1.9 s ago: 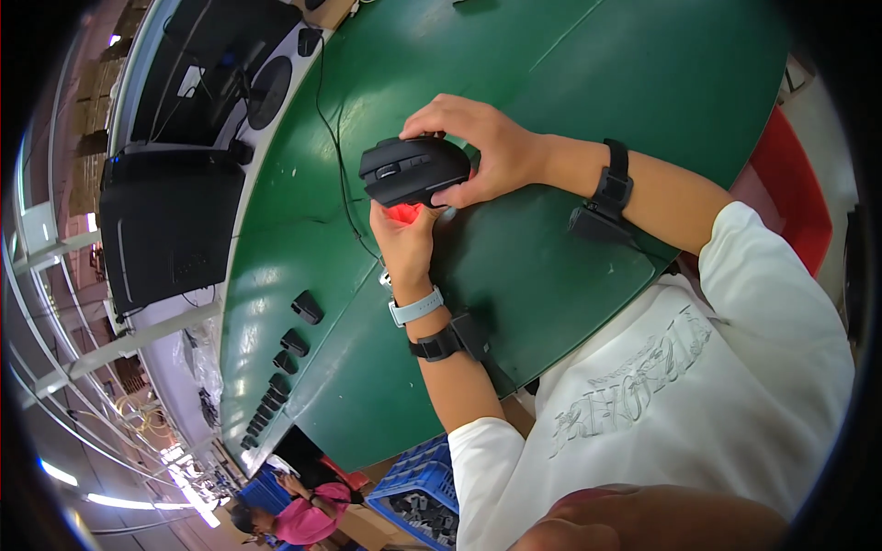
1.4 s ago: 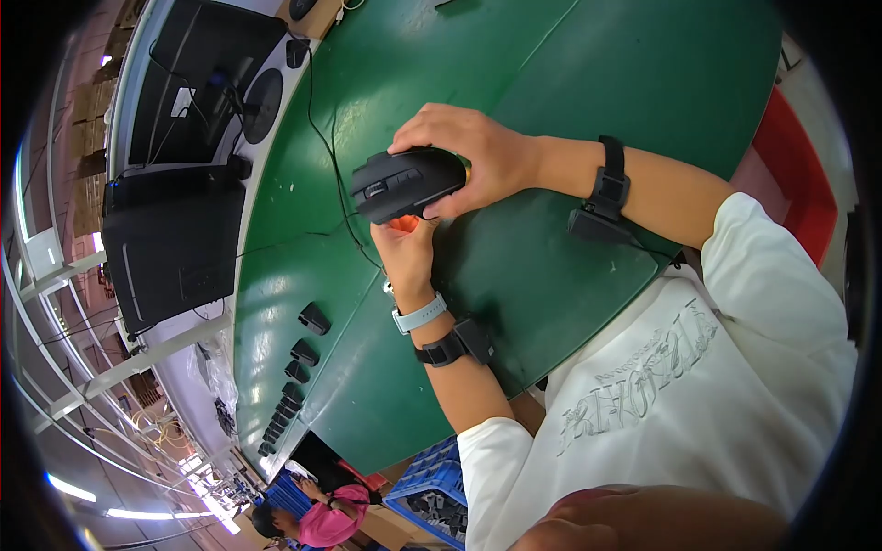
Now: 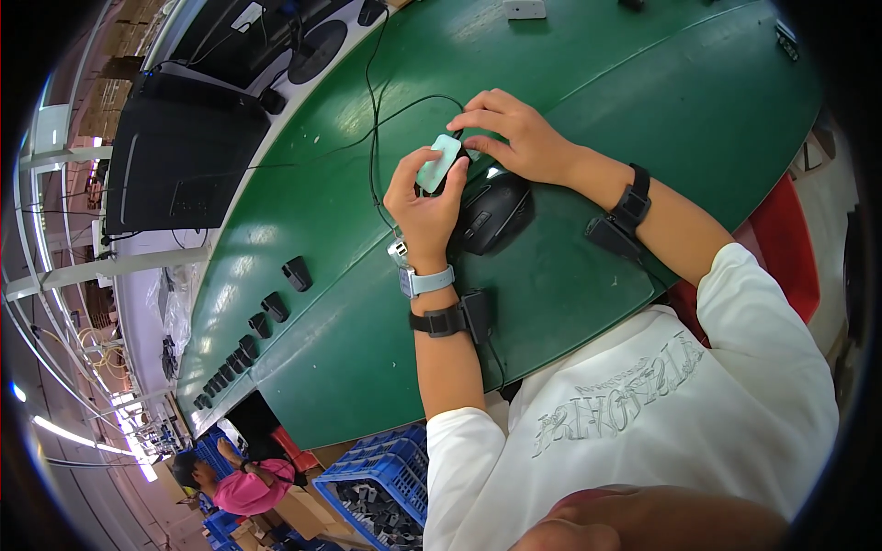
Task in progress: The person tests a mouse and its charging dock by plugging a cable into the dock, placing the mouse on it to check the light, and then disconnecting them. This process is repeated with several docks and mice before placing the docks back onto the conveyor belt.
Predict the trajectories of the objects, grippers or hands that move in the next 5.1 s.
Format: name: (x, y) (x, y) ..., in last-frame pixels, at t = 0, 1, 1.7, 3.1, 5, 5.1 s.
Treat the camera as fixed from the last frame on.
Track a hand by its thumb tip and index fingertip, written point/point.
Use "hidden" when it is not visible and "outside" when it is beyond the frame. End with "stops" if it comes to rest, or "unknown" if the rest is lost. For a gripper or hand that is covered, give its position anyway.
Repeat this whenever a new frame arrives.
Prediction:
black charging dock with white base: (441, 163) (447, 163) (427, 187) (312, 256) stops
black charging dock with white base: (525, 10) (525, 10) (525, 10) (401, 85) (437, 159) (438, 159)
thin black USB cable: (434, 96) (441, 97) (442, 117) (432, 129) (449, 140) (454, 142)
left hand: (458, 162)/(435, 155) (466, 162)/(442, 154) (435, 183)/(417, 155) (371, 95)/(367, 79) (430, 155)/(414, 134) (432, 158)/(414, 136)
right hand: (473, 146)/(455, 129) (475, 143)/(464, 128) (481, 118)/(481, 114) (460, 156)/(463, 152) (472, 125)/(474, 135) (469, 128)/(471, 138)

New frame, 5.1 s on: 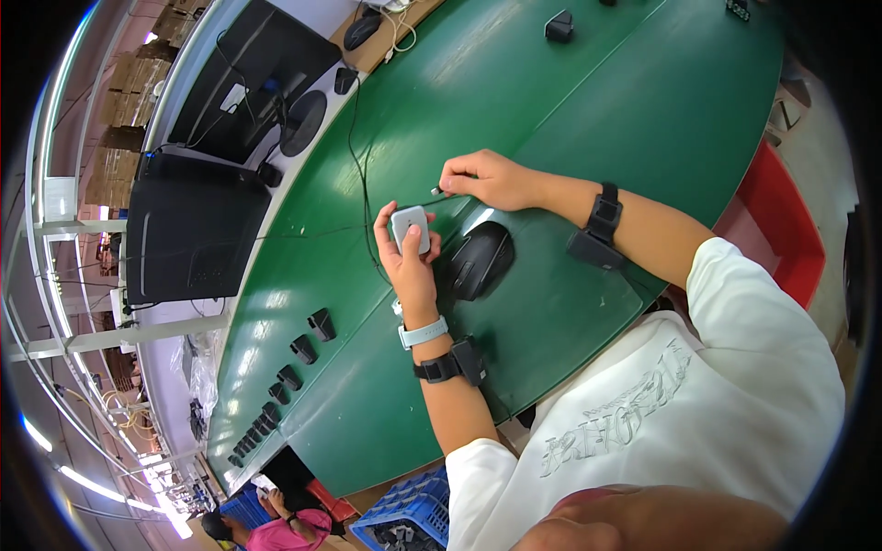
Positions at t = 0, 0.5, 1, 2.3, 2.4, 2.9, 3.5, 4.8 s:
black wireless mouse: (480, 260) (480, 260) (480, 260) (468, 248) (466, 222) (448, 178) (438, 208) (483, 251)
black charging dock with white base: (409, 229) (410, 234) (414, 216) (384, 232) (386, 230) (414, 210) (418, 236) (406, 225)
thin black USB cable: (433, 201) (430, 202) (425, 194) (349, 200) (351, 199) (362, 207) (370, 233) (386, 164)
left hand: (413, 221)/(395, 202) (411, 225)/(395, 206) (434, 221)/(396, 198) (370, 232)/(381, 211) (369, 234)/(381, 207) (429, 220)/(395, 205) (453, 229)/(421, 205) (424, 213)/(401, 217)
right hand: (444, 185)/(448, 193) (443, 186)/(447, 194) (443, 195)/(447, 196) (493, 253)/(449, 230) (483, 221)/(445, 203) (463, 172)/(437, 142) (463, 228)/(432, 176) (506, 253)/(465, 245)

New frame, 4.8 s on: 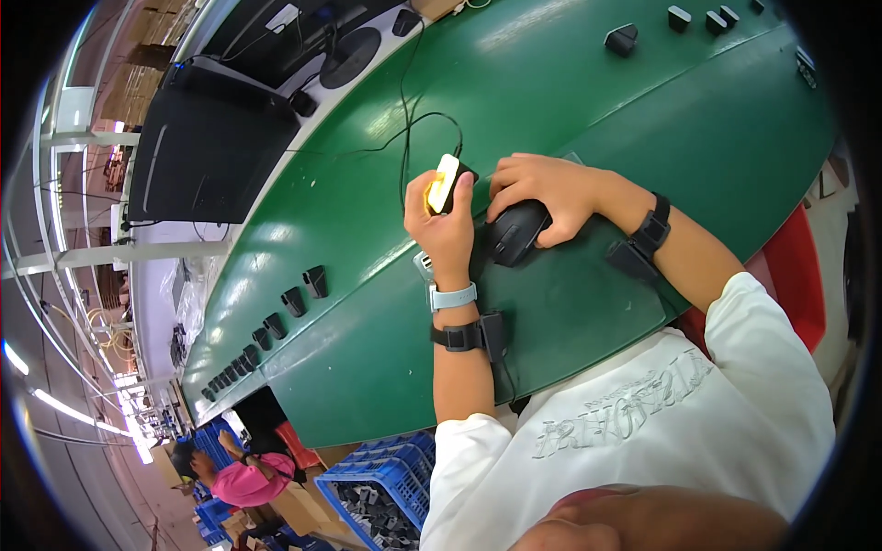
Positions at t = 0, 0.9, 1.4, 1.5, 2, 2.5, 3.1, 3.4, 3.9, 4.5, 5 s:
black charging dock with white base: (448, 185) (468, 194) (476, 191) (478, 188) (481, 187) (492, 191) (502, 194) (327, 277) (336, 259) (338, 271) (338, 271)
black charging dock with white base: (622, 40) (622, 40) (622, 40) (622, 40) (622, 40) (622, 40) (622, 40) (622, 40) (622, 40) (611, 47) (435, 137)
thin black USB cable: (436, 114) (473, 119) (473, 123) (471, 132) (466, 137) (471, 151) (470, 154) (476, 149) (473, 153) (456, 161) (468, 149)
left hand: (466, 176)/(439, 175) (505, 180)/(478, 169) (513, 181)/(482, 163) (513, 184)/(479, 157) (496, 197)/(491, 161) (492, 212)/(488, 171) (481, 221)/(474, 184) (335, 262)/(313, 265) (337, 236)/(308, 256) (614, 65)/(588, 37) (428, 136)/(388, 114)
right hand: (543, 240)/(502, 221) (519, 157)/(502, 147) (521, 151)/(509, 143) (520, 149)/(512, 140) (516, 157)/(513, 150) (512, 178)/(510, 168) (506, 183)/(505, 177) (508, 167)/(505, 163) (499, 184)/(498, 174) (506, 182)/(482, 147) (493, 159)/(493, 155)

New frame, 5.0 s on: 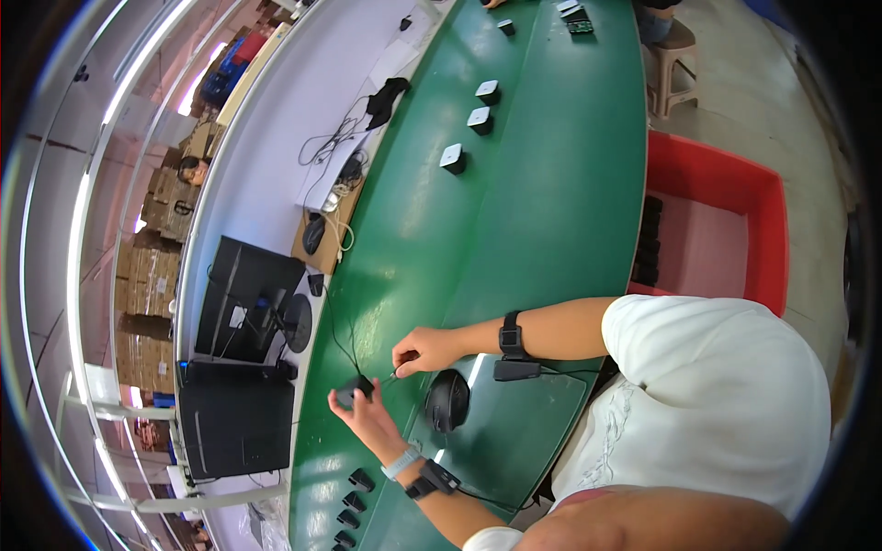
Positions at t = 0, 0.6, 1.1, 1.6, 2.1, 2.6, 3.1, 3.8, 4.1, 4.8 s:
black wireless mouse: (446, 401) (446, 401) (446, 401) (446, 401) (442, 394) (405, 345) (398, 368) (393, 380) (396, 381) (416, 392)
black charging dock with white base: (354, 393) (396, 391) (403, 388) (407, 378) (380, 395) (400, 373) (401, 393) (399, 400) (400, 403) (384, 400)
thin black USB cable: (384, 380) (406, 373) (390, 375) (384, 360) (348, 377) (361, 368) (366, 396) (364, 405) (363, 409) (351, 395)
left hand: (356, 388)/(329, 382) (399, 392)/(381, 379) (394, 387)/(386, 376) (393, 376)/(397, 373) (365, 401)/(376, 380) (403, 377)/(407, 385) (421, 379)/(401, 368) (416, 387)/(401, 372) (417, 389)/(398, 377) (374, 396)/(367, 386)
right hand: (402, 378)/(404, 372) (413, 379)/(412, 372) (419, 377)/(419, 373) (408, 361)/(400, 352) (462, 394)/(427, 391) (409, 350)/(388, 327) (418, 380)/(386, 347) (418, 395)/(385, 359) (419, 396)/(386, 361) (435, 399)/(405, 386)

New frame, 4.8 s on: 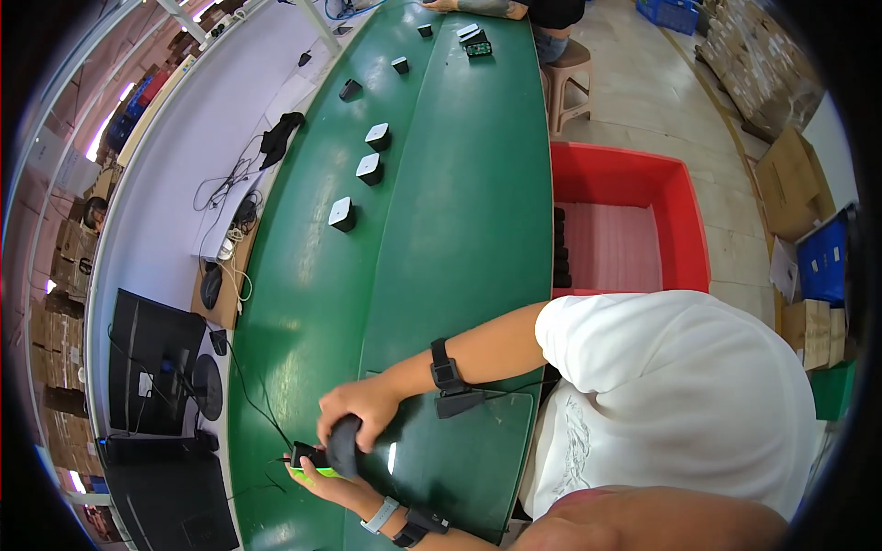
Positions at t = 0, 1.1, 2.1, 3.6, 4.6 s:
black wireless mouse: (345, 446) (396, 429) stops
black charging dock with white base: (311, 460) (323, 443) (329, 443) (330, 442) (337, 440)
thin black USB cable: (276, 460) (292, 399) (298, 396) stops
left hand: (300, 457)/(289, 448) (314, 442)/(316, 443) (317, 442)/(314, 440) (325, 437)/(317, 436) (333, 431)/(323, 433)
right hand: (367, 450)/(330, 442) (335, 432)/(312, 423) (349, 442)/(315, 429) (352, 440)/(319, 427) (357, 436)/(322, 422)

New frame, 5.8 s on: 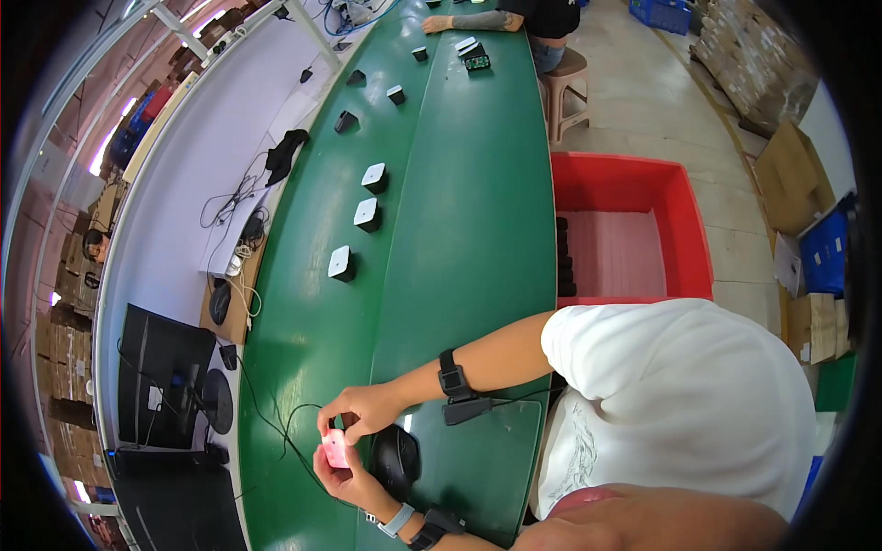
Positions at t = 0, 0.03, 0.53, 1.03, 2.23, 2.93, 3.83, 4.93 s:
black charging dock with white base: (336, 448) (336, 445) (346, 439) (347, 439) (351, 433) (348, 417) (332, 428) (297, 543)
thin black USB cable: (300, 406) (301, 403) (313, 395) (315, 394) (315, 389) (308, 378) (300, 384) (320, 435)
left hand: (344, 443)/(326, 440) (345, 443)/(324, 440) (359, 439)/(333, 436) (360, 438)/(336, 436) (368, 433)/(339, 429) (365, 415)/(334, 411) (343, 426)/(315, 421) (303, 543)/(291, 544)
right hand: (354, 443)/(331, 434) (352, 443)/(330, 434) (347, 434)/(334, 432) (347, 431)/(334, 429) (352, 424)/(339, 424) (349, 407)/(335, 408) (347, 400)/(320, 391) (334, 410)/(338, 412)

